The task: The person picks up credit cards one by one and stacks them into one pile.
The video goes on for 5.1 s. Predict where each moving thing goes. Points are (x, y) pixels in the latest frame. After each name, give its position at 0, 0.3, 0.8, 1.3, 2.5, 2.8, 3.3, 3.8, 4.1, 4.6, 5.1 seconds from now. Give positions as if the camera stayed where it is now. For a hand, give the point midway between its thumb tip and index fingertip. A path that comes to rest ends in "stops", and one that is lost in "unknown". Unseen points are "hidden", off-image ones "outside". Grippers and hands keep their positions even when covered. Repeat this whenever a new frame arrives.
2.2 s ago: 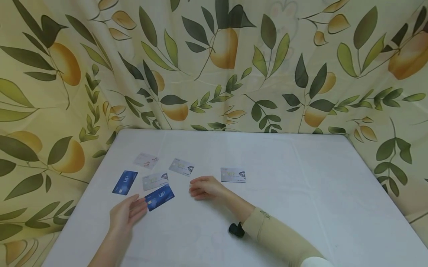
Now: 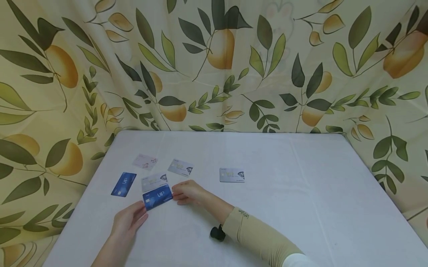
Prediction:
blue credit card: (158, 197) (158, 197) (158, 197) (158, 198) (176, 182) (186, 178) (203, 172) (221, 170) (227, 171) (232, 173) (233, 175)
left hand: (149, 203) (151, 203) (152, 204) (152, 204) (171, 188) (181, 184) (198, 175) (215, 172) (223, 173) (228, 174) (229, 175)
right hand: (180, 190) (180, 189) (180, 190) (180, 194) (198, 182) (207, 179) (224, 174) (240, 173) (247, 174) (251, 176) (252, 177)

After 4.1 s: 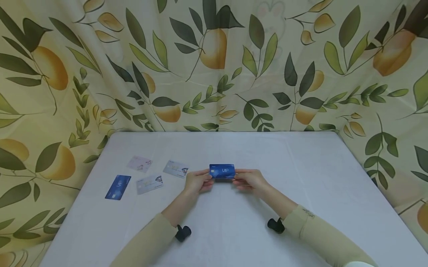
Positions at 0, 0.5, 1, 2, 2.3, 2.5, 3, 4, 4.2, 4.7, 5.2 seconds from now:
left hand: (218, 173) (223, 174) (224, 175) (224, 175) (224, 176) (224, 176) (224, 177) (212, 170) (202, 166) (172, 160) (164, 159)
right hand: (242, 173) (247, 175) (248, 176) (247, 175) (247, 175) (246, 175) (246, 175) (242, 171) (235, 171) (219, 170) (206, 171)

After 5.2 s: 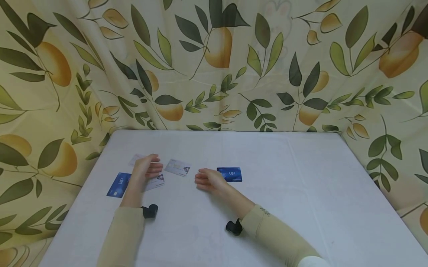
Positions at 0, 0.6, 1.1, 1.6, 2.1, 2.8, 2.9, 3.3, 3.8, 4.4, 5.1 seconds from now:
silver credit card: (177, 168) (177, 168) (178, 167) (180, 167) (181, 168) (181, 168) (182, 169) (182, 169) (185, 168) (193, 164) (211, 166)
left hand: (166, 158) (168, 158) (168, 159) (170, 160) (172, 160) (174, 162) (175, 163) (177, 166) (179, 167) (187, 166) (206, 169)
right hand: (208, 171) (203, 167) (201, 167) (203, 166) (204, 166) (205, 167) (205, 167) (203, 169) (204, 169) (212, 166) (230, 169)

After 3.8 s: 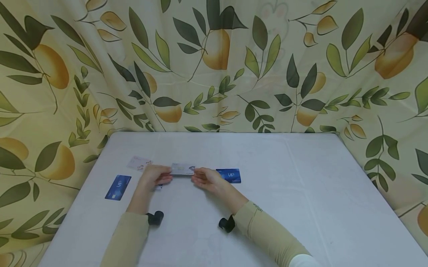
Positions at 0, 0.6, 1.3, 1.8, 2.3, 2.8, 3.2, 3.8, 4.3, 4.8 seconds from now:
silver credit card: (183, 169) (191, 166) (209, 167) (220, 169) (228, 172) (229, 174) stops
left hand: (178, 169) (185, 167) (204, 170) (217, 172) (224, 174) (225, 176) stops
right hand: (203, 170) (211, 167) (229, 171) (240, 172) (247, 175) stops

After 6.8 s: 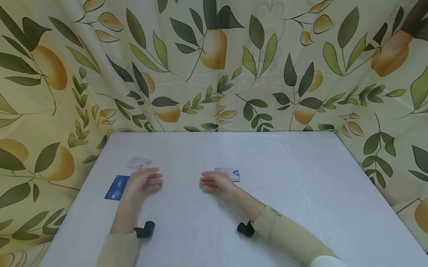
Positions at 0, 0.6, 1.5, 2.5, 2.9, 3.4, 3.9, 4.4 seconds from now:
left hand: (165, 169) (144, 175) (139, 180) (141, 179) (142, 179) (144, 179) (149, 181) (156, 182)
right hand: (211, 175) (192, 179) (178, 181) (177, 180) (179, 178) stops

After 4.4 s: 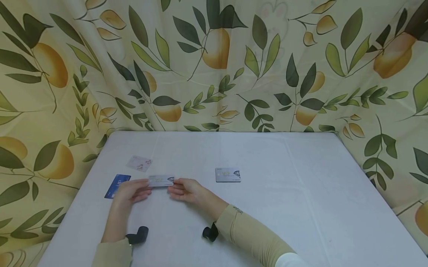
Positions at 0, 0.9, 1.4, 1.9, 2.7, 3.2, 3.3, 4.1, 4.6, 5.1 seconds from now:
silver credit card: (161, 180) (175, 177) (187, 175) (199, 174) (217, 170) (225, 171) (227, 171) stops
left hand: (156, 182) (169, 179) (181, 177) (193, 175) (213, 172) (221, 172) (222, 173) stops
right hand: (181, 181) (195, 179) (207, 177) (218, 176) (236, 173) (245, 173) stops

